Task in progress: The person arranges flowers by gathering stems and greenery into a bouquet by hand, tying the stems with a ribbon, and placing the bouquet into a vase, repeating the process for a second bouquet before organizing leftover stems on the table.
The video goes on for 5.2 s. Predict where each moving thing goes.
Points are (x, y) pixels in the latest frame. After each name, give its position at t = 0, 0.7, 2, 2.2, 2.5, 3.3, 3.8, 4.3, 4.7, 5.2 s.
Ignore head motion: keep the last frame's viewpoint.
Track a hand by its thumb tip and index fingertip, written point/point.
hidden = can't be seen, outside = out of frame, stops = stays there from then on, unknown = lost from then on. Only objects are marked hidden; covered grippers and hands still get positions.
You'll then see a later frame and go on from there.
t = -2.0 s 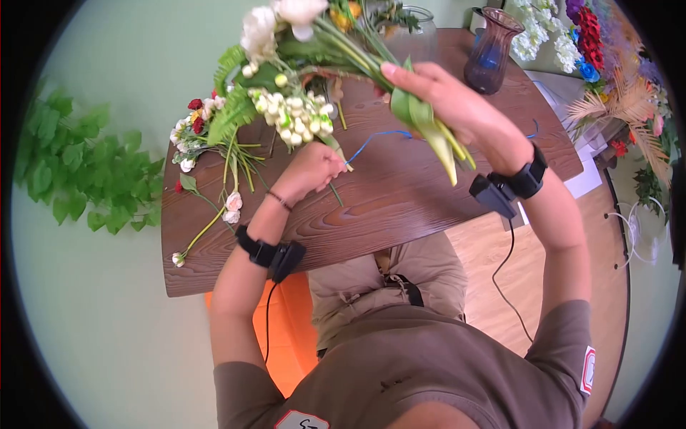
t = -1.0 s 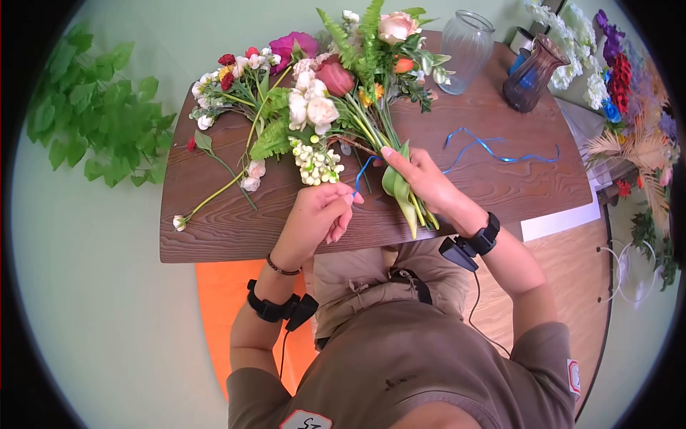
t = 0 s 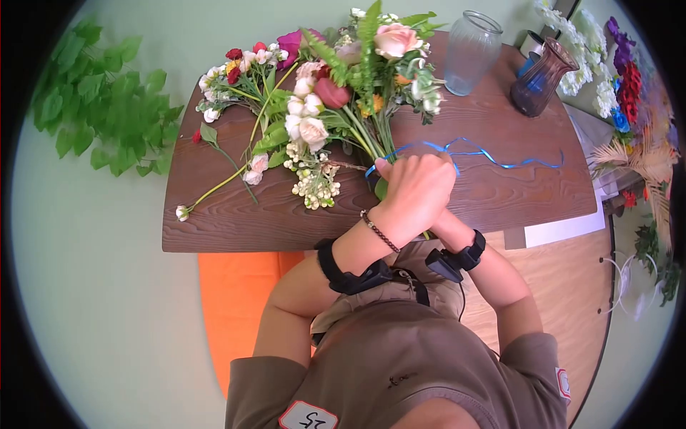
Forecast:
mixed flower bouquet: (356, 113) (362, 112) (385, 88) (383, 89) (380, 90) (386, 99) (376, 99) (387, 95) stops
blue ribbon: (394, 153) (392, 155) (400, 148) (402, 145) (393, 158) (393, 168) (397, 167) (409, 146) (414, 152) (423, 155)
left hand: (432, 175)/(424, 171) (372, 171)/(373, 164) (394, 131)/(414, 117) (407, 118)/(421, 96) (419, 127)/(436, 115) (389, 162)/(394, 166) (385, 159)/(391, 163) (387, 173)/(391, 179) (386, 171)/(392, 173) (404, 186)/(414, 201)
right hand: (388, 175)/(379, 164) (386, 157)/(382, 175) (410, 131)/(396, 160) (408, 131)/(396, 160) (404, 134)/(395, 162) (408, 155)/(406, 161) (409, 155)/(410, 154) (417, 153)/(417, 148) (412, 160)/(417, 152) (416, 161)/(422, 149)

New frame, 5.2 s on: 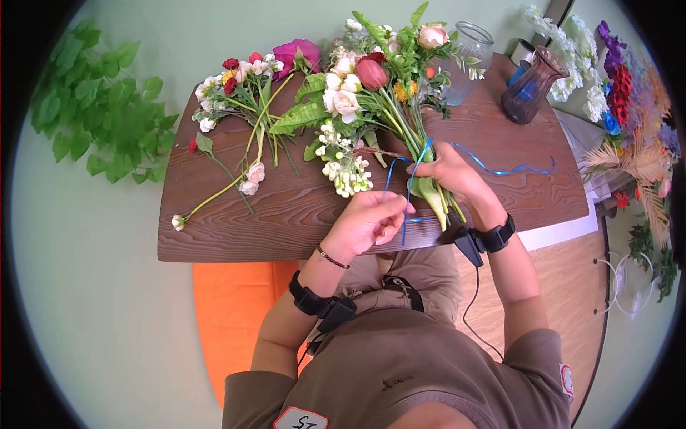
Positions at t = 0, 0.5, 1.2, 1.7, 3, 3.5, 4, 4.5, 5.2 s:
mixed flower bouquet: (384, 105) (391, 103) (394, 106) (387, 106) (370, 117) (366, 120) (367, 119) (364, 115) (356, 113)
blue ribbon: (416, 165) (414, 162) (415, 168) (374, 222) (418, 180) (411, 182) (422, 164) (424, 164) (418, 154)
left hand: (398, 196)/(407, 210) (373, 201)/(365, 213) (374, 191)/(373, 199) (445, 149)/(444, 157) (422, 171)/(453, 123) (431, 168)/(437, 159) (403, 174)/(409, 165) (406, 189)/(406, 192) (412, 162)/(414, 169)
right hand: (409, 171)/(415, 159) (414, 167)/(418, 163) (419, 162)/(421, 165) (414, 169)/(414, 161) (415, 151)/(406, 183) (409, 161)/(402, 186) (406, 178)/(407, 181) (417, 180)/(419, 175) (424, 165)/(425, 155)

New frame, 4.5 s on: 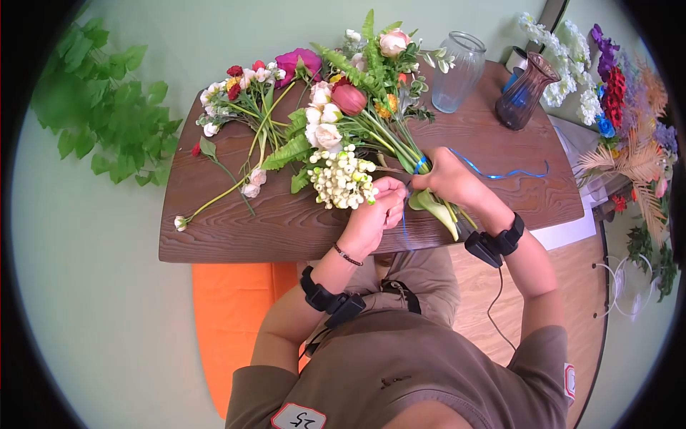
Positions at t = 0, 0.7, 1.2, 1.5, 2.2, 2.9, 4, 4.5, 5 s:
blue ribbon: (419, 166) (414, 156) (418, 156) (407, 164) (400, 174) (397, 168) (393, 168) (389, 169) (387, 164)
left hand: (402, 190)/(403, 193) (408, 164)/(410, 171) (407, 162)/(408, 160) (397, 168)/(399, 169) (389, 175)/(395, 173) (388, 172)/(384, 171) (382, 169)/(384, 168) (382, 165)/(387, 158) (383, 156)/(387, 153)
right hand: (413, 182)/(415, 177) (419, 168)/(420, 159) (409, 174)/(419, 167) (417, 164)/(417, 170) (429, 166)/(420, 163) (406, 162)/(404, 155) (399, 162)/(405, 162) (401, 167)/(402, 161) (400, 163)/(397, 156)

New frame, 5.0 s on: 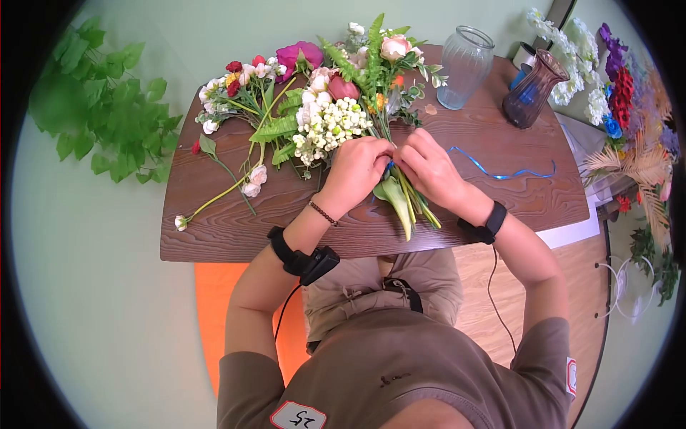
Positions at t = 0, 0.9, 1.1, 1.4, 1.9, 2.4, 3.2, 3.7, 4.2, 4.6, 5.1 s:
left hand: (386, 157)/(390, 153) (386, 169)/(384, 163) (388, 170)/(385, 165) (384, 169)/(381, 166) (377, 172)/(374, 171) (385, 164)/(384, 160) (382, 162)/(387, 154) (384, 172)/(386, 167) (381, 164)/(380, 160) (381, 158)/(384, 150) (381, 157)/(386, 153)

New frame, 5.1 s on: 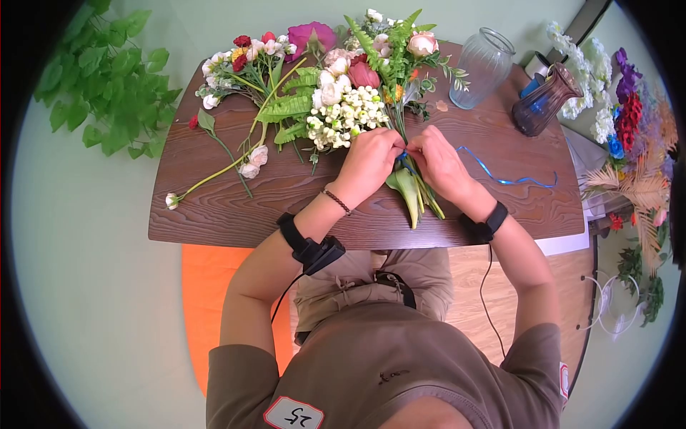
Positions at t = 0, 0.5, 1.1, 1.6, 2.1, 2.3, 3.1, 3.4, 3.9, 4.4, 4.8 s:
mixed flower bouquet: (375, 101) (375, 101) (375, 101) (375, 101) (370, 96) (373, 82) outside outside outside outside outside
blue ribbon: (403, 157) (405, 157) (406, 157) (406, 157) (429, 125) (438, 113) (487, 42) outside outside outside outside
left hand: (394, 149)/(399, 145) (393, 154)/(395, 151) (392, 156)/(396, 153) (385, 168)/(387, 161) (396, 157)/(394, 144) (403, 145)/(401, 140) outside outside outside outside outside
right hand: (414, 152)/(414, 146) (424, 150)/(423, 135) (428, 152)/(424, 143) (409, 138)/(414, 142) (392, 151)/(391, 139) (404, 145)/(402, 127) (511, 61)/(518, 47) (516, 63)/(540, 50) (504, 57)/(531, 42) (497, 57)/(521, 36) (493, 57)/(512, 33)

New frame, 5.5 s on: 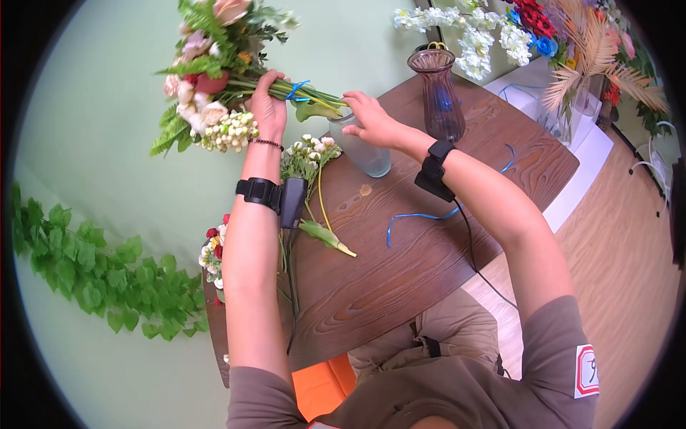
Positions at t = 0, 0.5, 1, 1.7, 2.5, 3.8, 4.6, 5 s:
mixed flower bouquet: (234, 80) (271, 63) (284, 70) (333, 93) (331, 93) (324, 79) stops
blue ribbon: (296, 91) (321, 88) (329, 100) hidden hidden hidden hidden hidden
clear glass vase: (361, 143) (362, 140) (359, 139) (364, 148) (364, 151) (346, 129) stops
left hand: (275, 70)/(269, 68) (307, 61)/(300, 62) (319, 75)/(316, 74) (345, 120)/(348, 108) (326, 187)/(316, 173) (261, 264)/(266, 260) (239, 276)/(232, 274) (244, 279)/(242, 276)
right hand: (345, 131)/(344, 101) (346, 131)/(362, 90) (343, 131)/(356, 89) (344, 131)/(353, 92) (345, 140)/(358, 100) (301, 197)/(304, 191) (314, 237)/(312, 240) (313, 236)/(311, 240)

